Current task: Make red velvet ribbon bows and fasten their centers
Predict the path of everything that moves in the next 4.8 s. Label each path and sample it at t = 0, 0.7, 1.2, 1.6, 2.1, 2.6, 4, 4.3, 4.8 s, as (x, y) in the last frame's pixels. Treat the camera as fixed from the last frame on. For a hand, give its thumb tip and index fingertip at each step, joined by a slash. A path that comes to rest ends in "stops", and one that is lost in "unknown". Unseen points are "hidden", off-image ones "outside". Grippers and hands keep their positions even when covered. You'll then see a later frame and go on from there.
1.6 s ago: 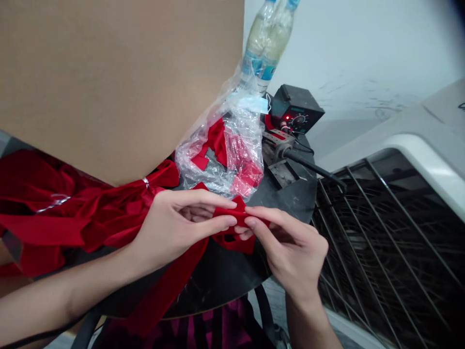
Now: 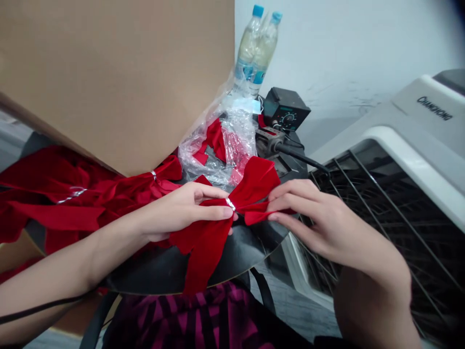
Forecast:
short red velvet strip: (263, 215) (233, 197) (236, 200) (237, 200) (235, 199) (237, 199) (233, 204) (236, 207) (237, 208)
left hand: (236, 217)/(236, 213) (233, 210)/(231, 193) (235, 198)/(223, 201) (232, 200)/(227, 197) (232, 197)/(226, 191) (232, 197)/(225, 193) (232, 199)/(217, 194) (233, 210)/(234, 200) (235, 216)/(223, 188)
right hand: (273, 212)/(269, 213) (236, 203)/(234, 209) (238, 207)/(236, 208) (239, 206)/(241, 212) (235, 207)/(240, 206) (236, 207)/(241, 212) (232, 213)/(241, 218) (237, 213)/(245, 215) (238, 217)/(244, 217)

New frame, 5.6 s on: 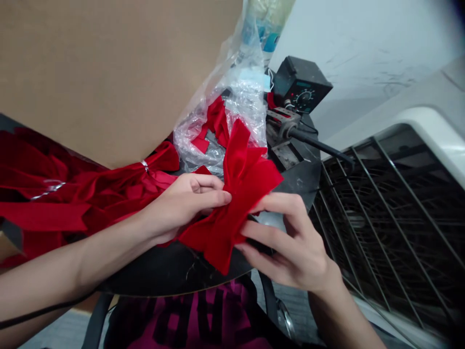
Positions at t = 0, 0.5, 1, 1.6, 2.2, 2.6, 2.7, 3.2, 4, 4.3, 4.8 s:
red velvet bow: (232, 199) (225, 184) (229, 201) (214, 223) (216, 224) (227, 200) (227, 201) (228, 197) (220, 182) stops
short red velvet strip: (239, 215) (241, 195) (238, 208) (222, 210) (234, 206) (242, 201) (243, 200) (244, 207) (236, 198) (229, 191) (223, 189)
left hand: (238, 200)/(227, 201) (227, 183)/(231, 178) (234, 202)/(220, 204) (225, 223)/(228, 223) (232, 221)/(230, 223) (228, 203)/(232, 203) (227, 203)/(231, 200) (235, 196)/(234, 198) (224, 176)/(221, 179) (223, 175)/(220, 177) (219, 171)/(217, 176)
right hand: (248, 239)/(243, 227) (270, 285)/(258, 279) (260, 222)/(236, 211) (233, 211)/(225, 210) (234, 206)/(226, 206) (245, 211)/(243, 201) (244, 206)/(242, 203) (252, 203)/(239, 200) (230, 199)/(223, 189) (239, 207)/(221, 189) (229, 193)/(225, 194)

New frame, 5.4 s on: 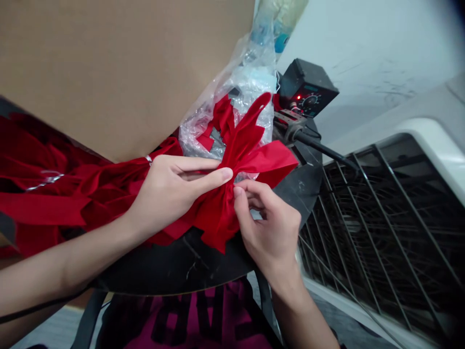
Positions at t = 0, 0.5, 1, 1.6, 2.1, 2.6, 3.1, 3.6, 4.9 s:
red velvet bow: (231, 179) (234, 188) (233, 186) (225, 188) (223, 189) stops
short red velvet strip: (231, 186) (234, 184) (234, 184) (227, 187) (225, 189) stops
black soldering iron: (310, 142) (310, 142) (310, 142) (344, 184) (293, 213) (284, 207) (280, 205) (277, 205) (274, 217)
left hand: (232, 174)/(232, 169) (232, 185)/(234, 177) (231, 185)/(236, 182) (224, 192)/(229, 186) (222, 195)/(229, 189) (222, 195)/(230, 189) (222, 197)/(230, 191) stops
right hand: (238, 192)/(232, 190) (233, 180)/(236, 182) (299, 146)/(308, 142) (357, 184)/(350, 182) (288, 209)/(287, 202) (278, 205)/(277, 198) (269, 203)/(271, 197) (263, 203)/(270, 197) (265, 211)/(267, 209)

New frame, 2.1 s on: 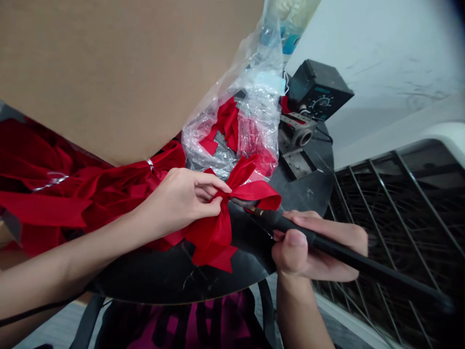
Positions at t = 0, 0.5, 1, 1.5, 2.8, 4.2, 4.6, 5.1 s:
black soldering iron: (298, 233) (288, 224) (283, 222) (281, 221) (277, 235) (271, 232) (271, 231) (285, 227)
right hand: (293, 223)/(293, 215) (282, 218)/(281, 210) (272, 214)/(275, 208) (266, 214)/(273, 208) (268, 223)/(270, 222) (256, 222)/(260, 217) (255, 223)/(259, 218) (280, 215)/(279, 213)

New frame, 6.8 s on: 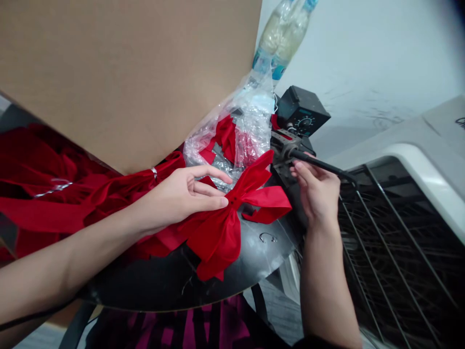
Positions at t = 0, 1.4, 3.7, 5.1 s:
red velvet bow: (232, 202) (225, 217) hidden hidden
short red velvet strip: (234, 201) (226, 216) hidden hidden
red velvet bow: hidden hidden (220, 241) (201, 226)
left hand: (233, 202)/(230, 185) (213, 221)/(222, 189) unknown
right hand: (294, 165)/(300, 158) (279, 218)/(283, 204) outside/(186, 295) (233, 148)/(233, 161)

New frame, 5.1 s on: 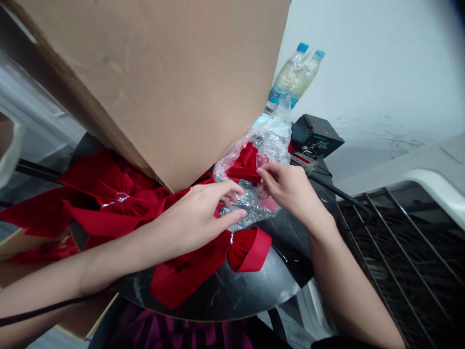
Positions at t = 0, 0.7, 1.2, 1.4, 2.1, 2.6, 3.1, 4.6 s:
red velvet bow: (230, 238) (230, 238) (230, 238) (230, 238) (238, 236) (248, 230) (254, 235) (253, 230)
short red velvet strip: (246, 174) (262, 191) (247, 200) (249, 203) (249, 313) (323, 258) (264, 231) (259, 224)
left hand: (246, 212)/(247, 196) (264, 201)/(264, 185) (247, 205)/(248, 191) (243, 207)/(247, 198) (242, 242)/(240, 236) (264, 237)/(244, 228) (262, 254)/(263, 226) (256, 222)/(248, 211)
right hand: (258, 171)/(257, 181) (279, 194)/(275, 189) (259, 207)/(264, 201) (257, 207)/(262, 190) (272, 296)/(263, 297) (313, 263)/(313, 261) (268, 237)/(265, 247) (263, 236)/(268, 246)

